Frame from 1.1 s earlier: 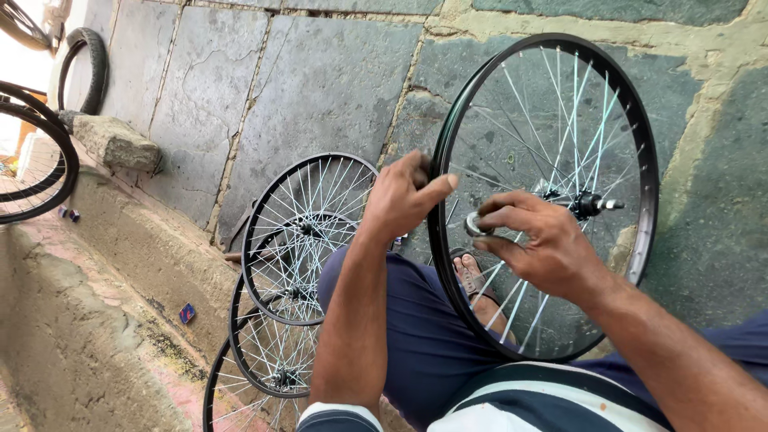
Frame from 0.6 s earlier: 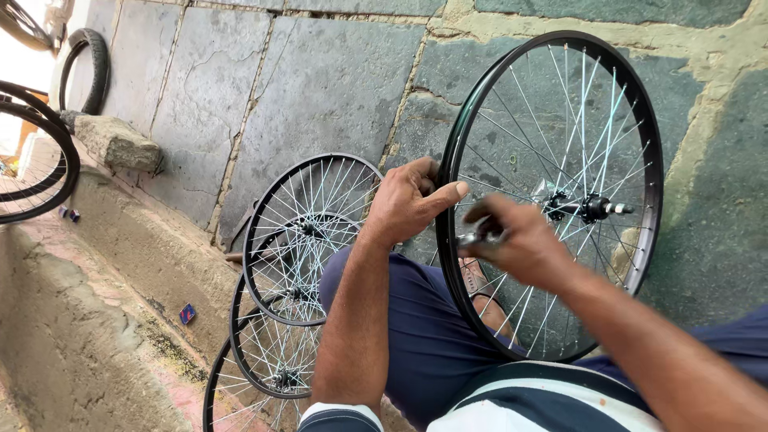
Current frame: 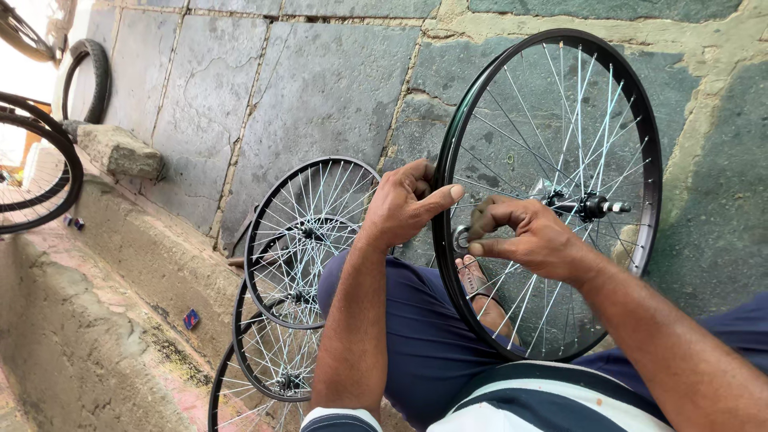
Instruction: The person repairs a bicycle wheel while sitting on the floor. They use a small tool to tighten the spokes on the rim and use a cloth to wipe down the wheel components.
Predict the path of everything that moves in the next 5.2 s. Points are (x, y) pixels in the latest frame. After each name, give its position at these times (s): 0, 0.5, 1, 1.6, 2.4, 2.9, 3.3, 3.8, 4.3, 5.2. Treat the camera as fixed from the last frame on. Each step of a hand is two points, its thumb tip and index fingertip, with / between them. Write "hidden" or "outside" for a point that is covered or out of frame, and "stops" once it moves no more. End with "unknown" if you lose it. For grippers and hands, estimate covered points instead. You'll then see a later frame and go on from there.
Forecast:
small round metal spoke wrench: (464, 239) (465, 243) (463, 237) (472, 262) (462, 242) (465, 250) (465, 251) (465, 246) (479, 253) (462, 243)
left hand: (460, 190)/(443, 191) (463, 191)/(444, 193) (463, 191)/(445, 191) (461, 176)/(444, 160) (455, 195)/(437, 193) (459, 200)/(442, 198) (461, 202)/(447, 192) (462, 196)/(445, 189) (455, 175)/(434, 175) (456, 188)/(442, 189)
right hand: (454, 262)/(460, 245) (467, 258)/(472, 235) (457, 255)/(462, 243) (475, 268)/(469, 253) (464, 260)/(464, 250) (465, 231)/(470, 253) (472, 237)/(467, 246) (461, 269)/(453, 235) (480, 261)/(473, 248) (459, 261)/(466, 246)

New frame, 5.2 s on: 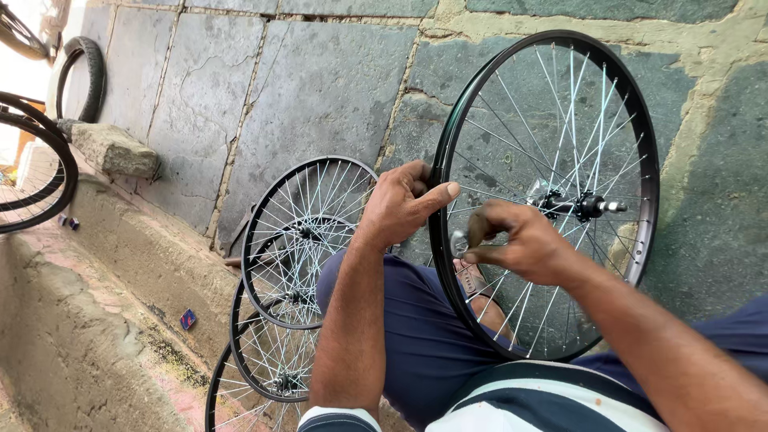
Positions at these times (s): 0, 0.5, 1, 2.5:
small round metal spoke wrench: (460, 244) (462, 247) (460, 242) (486, 214)
right hand: (457, 261)/(464, 247) (463, 263)/(462, 225) (455, 264)/(465, 249) (483, 241)/(487, 228)

